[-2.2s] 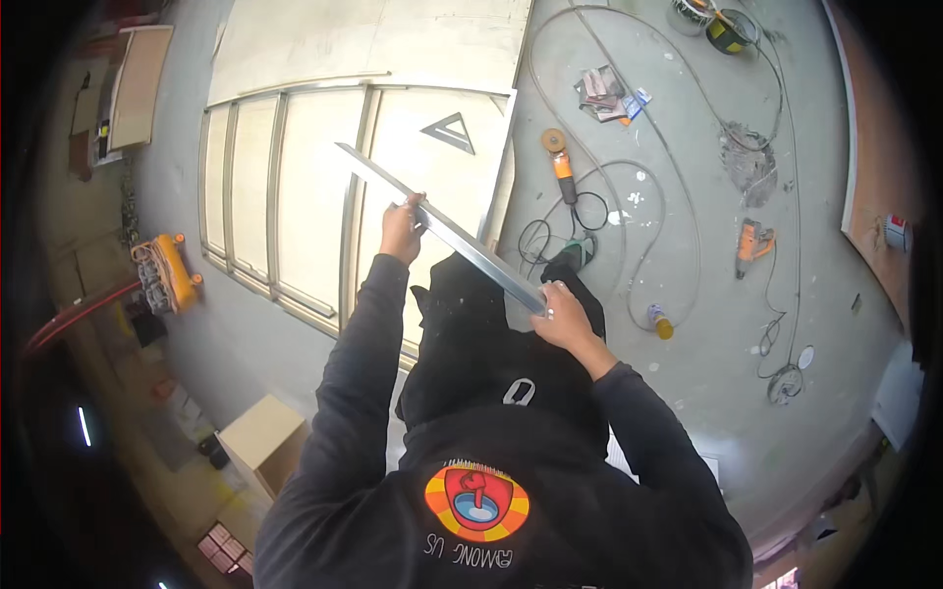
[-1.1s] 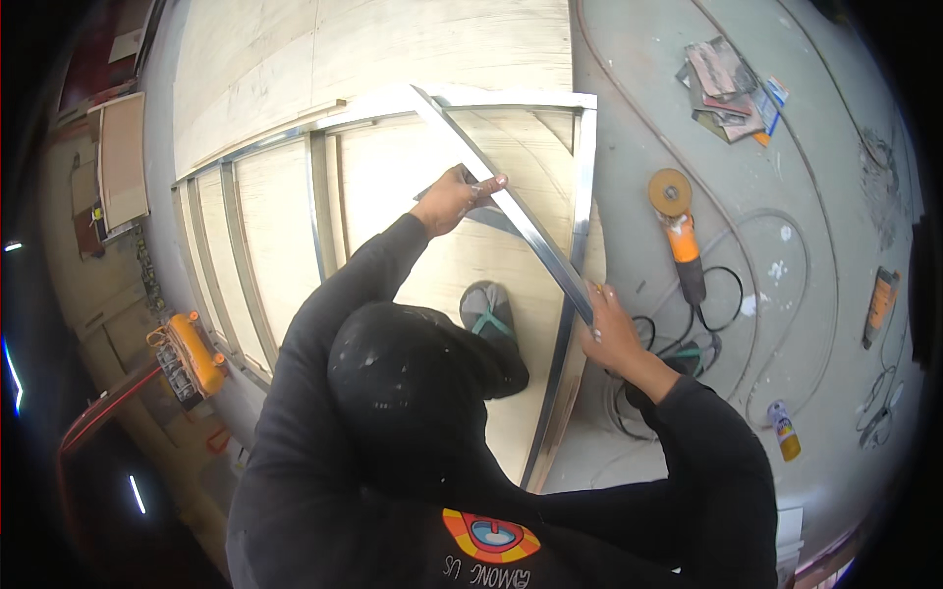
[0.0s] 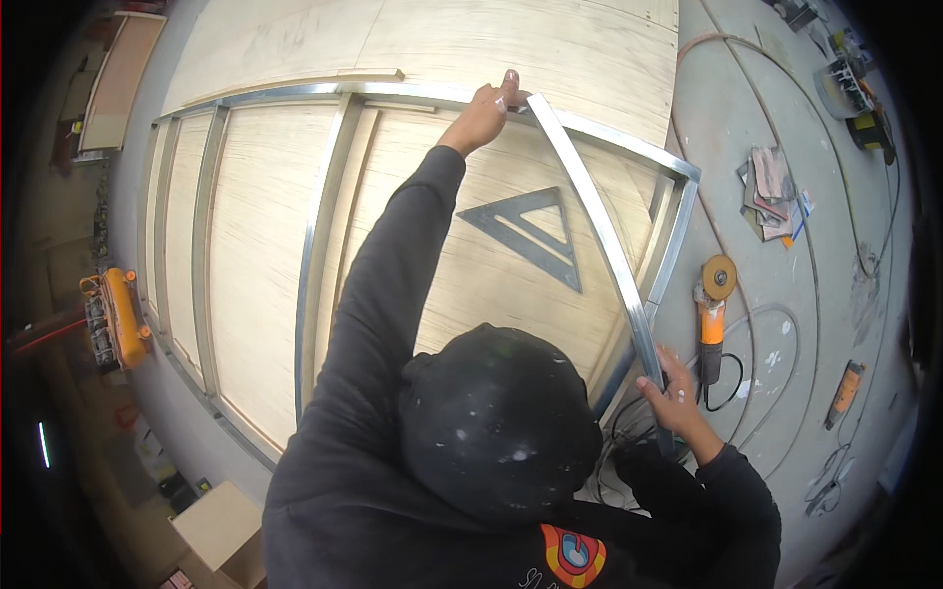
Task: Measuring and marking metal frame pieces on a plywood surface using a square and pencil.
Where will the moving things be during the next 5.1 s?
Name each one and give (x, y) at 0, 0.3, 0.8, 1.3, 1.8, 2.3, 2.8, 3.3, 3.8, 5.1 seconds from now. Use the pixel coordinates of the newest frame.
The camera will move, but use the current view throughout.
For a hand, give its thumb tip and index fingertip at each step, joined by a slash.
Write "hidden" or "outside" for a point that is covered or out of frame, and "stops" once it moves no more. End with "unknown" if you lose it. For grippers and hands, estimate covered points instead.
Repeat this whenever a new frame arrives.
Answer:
silver square metal tube: (611, 243) (599, 236) (580, 236) (581, 241) (584, 241) (585, 241) (586, 240) (581, 240) (591, 250) (572, 281)
orange pencil: hidden hidden hidden (636, 358) (650, 357) (650, 356) (650, 355) (650, 355) (655, 347) hidden
left hand: (511, 68)/(527, 103) (525, 98)/(529, 109) (519, 108)/(527, 106) (513, 106)/(526, 106) (508, 104)/(523, 104) (508, 102)/(522, 104) (511, 102)/(523, 106) (511, 111)/(514, 106) (509, 99)/(517, 100) (495, 88)/(503, 92)
right hand: (639, 383)/(653, 340) (630, 377)/(649, 344) (616, 389)/(639, 356) (617, 394)/(638, 354) (627, 390)/(644, 348) (626, 390)/(644, 348) (627, 389)/(644, 348) (626, 389)/(645, 344) (635, 377)/(650, 340) (695, 335)/(691, 326)

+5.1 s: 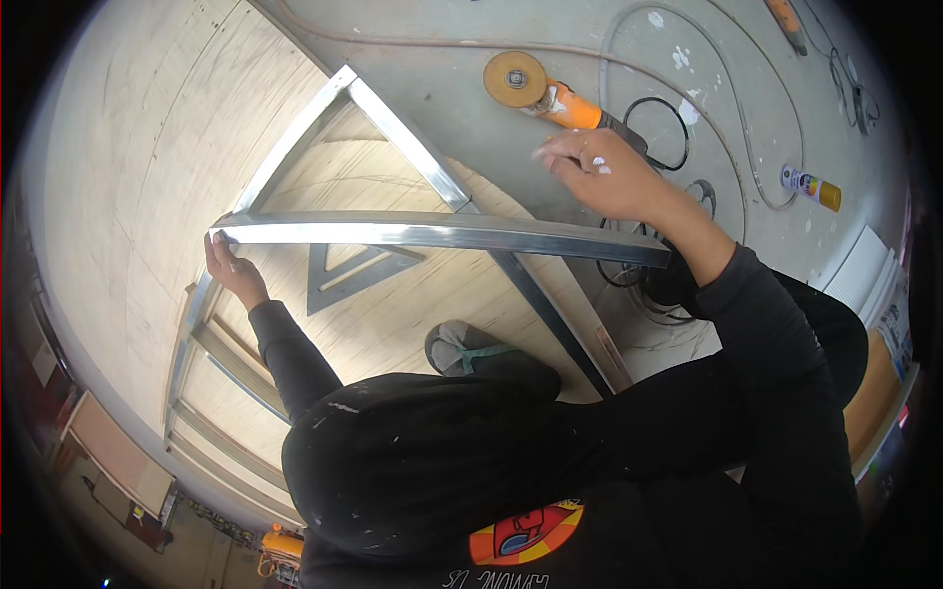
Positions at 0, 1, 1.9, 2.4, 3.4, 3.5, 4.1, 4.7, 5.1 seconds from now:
orange pencil: hidden (558, 224) (562, 223) (562, 222) (561, 220) (561, 220) (561, 220) (557, 214) (522, 171)
right hand: (547, 166)/(541, 155) (550, 265)/(537, 226) (555, 263)/(538, 218) (555, 262)/(538, 217) (554, 262)/(538, 215) (553, 261)/(538, 215) (553, 261)/(539, 218) (546, 248)/(536, 220) (536, 184)/(514, 173)

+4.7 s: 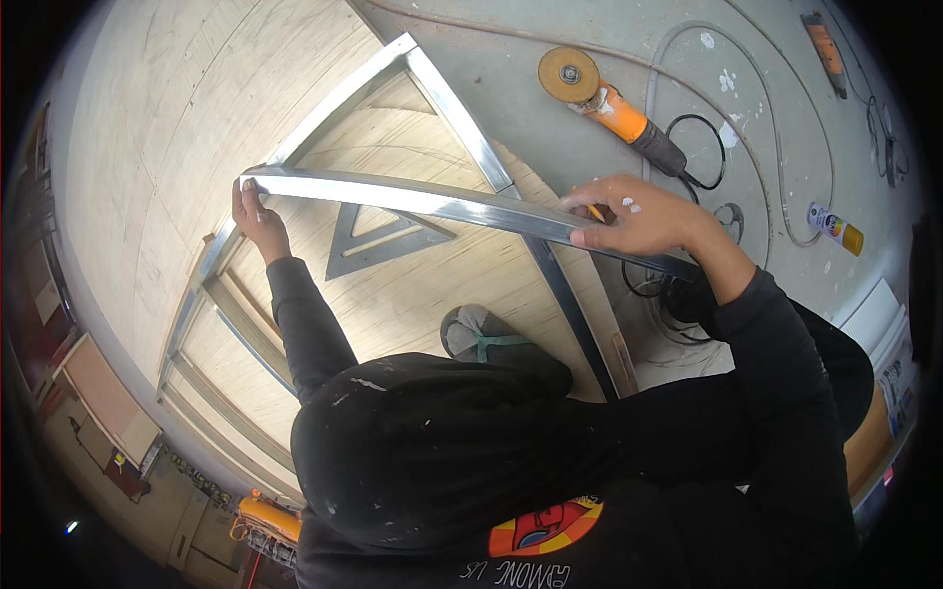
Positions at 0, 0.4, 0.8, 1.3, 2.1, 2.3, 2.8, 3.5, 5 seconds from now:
silver square metal tube: (463, 205) (464, 205) (461, 204) (433, 205) (414, 187) (389, 175) (376, 160) (386, 147) (398, 164)
orange pencil: (595, 212) (568, 164) (558, 178) hidden hidden hidden hidden hidden hidden
left hand: (244, 182)/(259, 169) (246, 181)/(260, 169) (246, 181)/(261, 169) (251, 182)/(260, 172) (274, 170)/(276, 159) (276, 159)/(283, 150) (257, 171)/(266, 147) (308, 162)/(281, 154) (312, 170)/(285, 164)
right hand: (581, 243)/(573, 215) (581, 179)/(559, 165) (549, 193)/(545, 182) (534, 202)/(512, 192) (538, 184)/(516, 174) (509, 203)/(508, 175) (517, 193)/(517, 165) (536, 195)/(527, 171) (551, 216)/(529, 183)

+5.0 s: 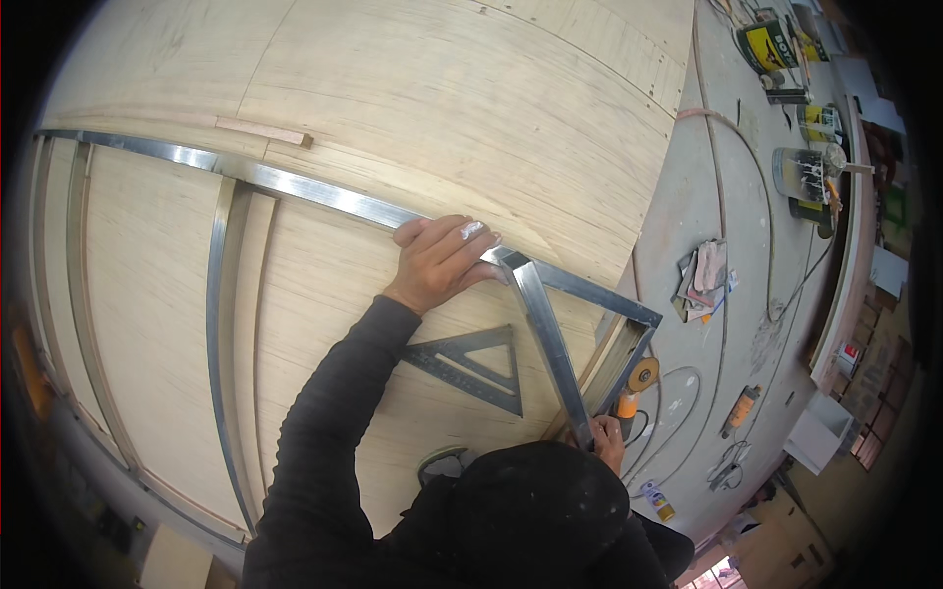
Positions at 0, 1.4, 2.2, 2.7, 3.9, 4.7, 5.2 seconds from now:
silver square metal tube: (553, 346) (534, 351) (549, 346) (556, 333) (554, 358) (536, 384) (534, 383)
left hand: (502, 269)/(496, 236) (487, 267)/(480, 240) (506, 300)/(490, 236) (504, 298)/(493, 224) (569, 394)/(551, 317) (542, 387)/(497, 335) (541, 390)/(497, 331)
right hand: (572, 437)/(585, 416) (564, 448)/(579, 420) (567, 443)/(581, 416) (574, 424)/(583, 408) (561, 400)/(570, 385) (588, 418)/(580, 406) (582, 422)/(573, 413)

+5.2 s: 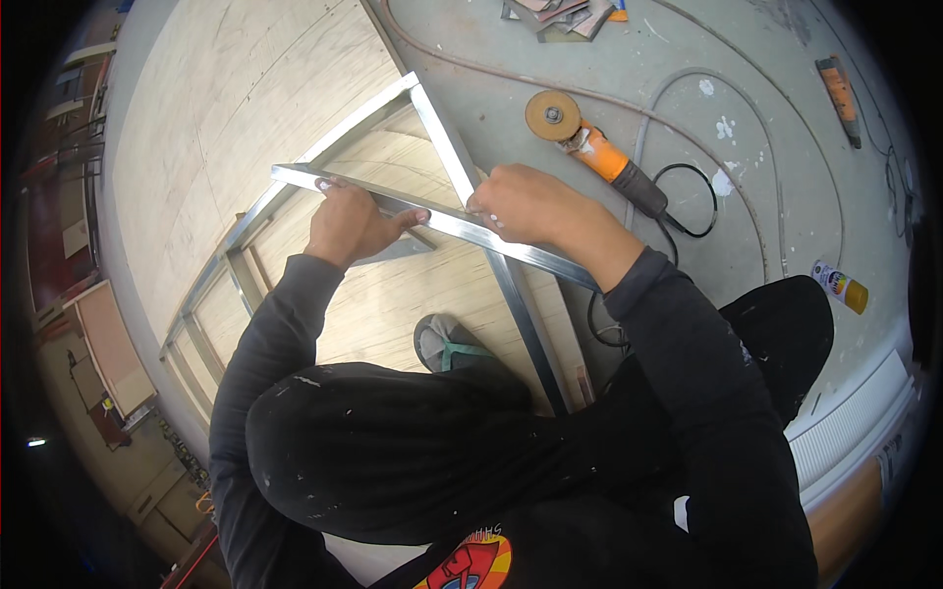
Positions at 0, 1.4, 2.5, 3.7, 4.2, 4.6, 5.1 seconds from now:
silver square metal tube: (439, 219) (446, 205) (459, 206) stops
left hand: (422, 218)/(357, 208) (443, 204)/(387, 208) (443, 202)/(389, 203) stops
right hand: (498, 216)/(484, 215) (517, 261)/(509, 248) (512, 259)/(498, 228) stops

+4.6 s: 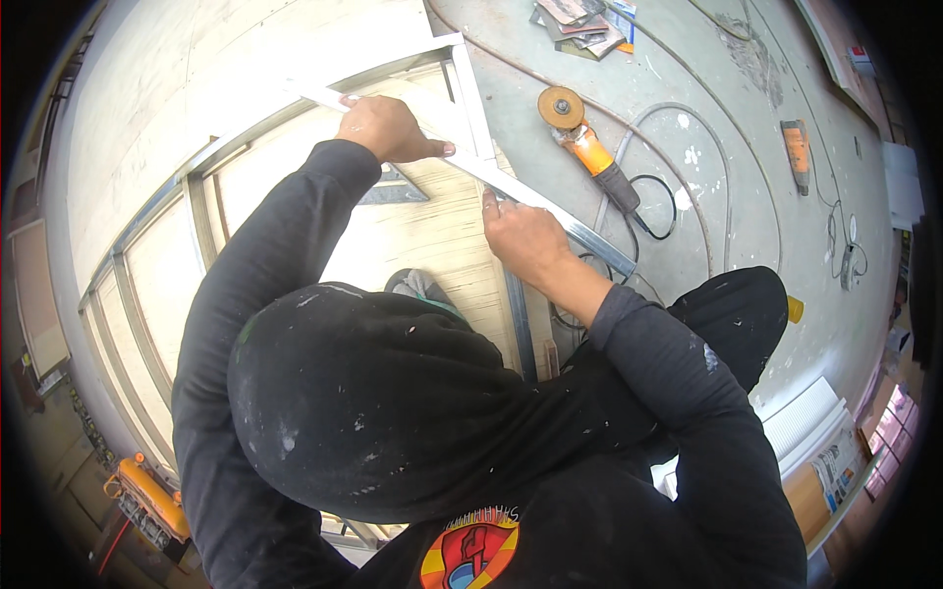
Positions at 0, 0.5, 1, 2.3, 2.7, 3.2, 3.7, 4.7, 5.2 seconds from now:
silver square metal tube: (466, 161) (466, 159) (464, 160) (436, 174) (441, 173) (444, 170) (444, 170) (466, 160) (467, 159)
left hand: (454, 152)/(393, 144) (456, 151)/(392, 144) (454, 151)/(391, 145) (429, 166)/(362, 153) (432, 164)/(371, 149) (439, 166)/(359, 154) (440, 165)/(358, 153) (460, 153)/(395, 140) (460, 153)/(396, 140)
right hand: (503, 222)/(494, 191) (504, 224)/(496, 196) (509, 216)/(508, 210) (510, 172)/(505, 176) (508, 172)/(506, 175) (512, 174)/(506, 174) (510, 174)/(504, 172) (495, 238)/(484, 214) (500, 222)/(495, 194)

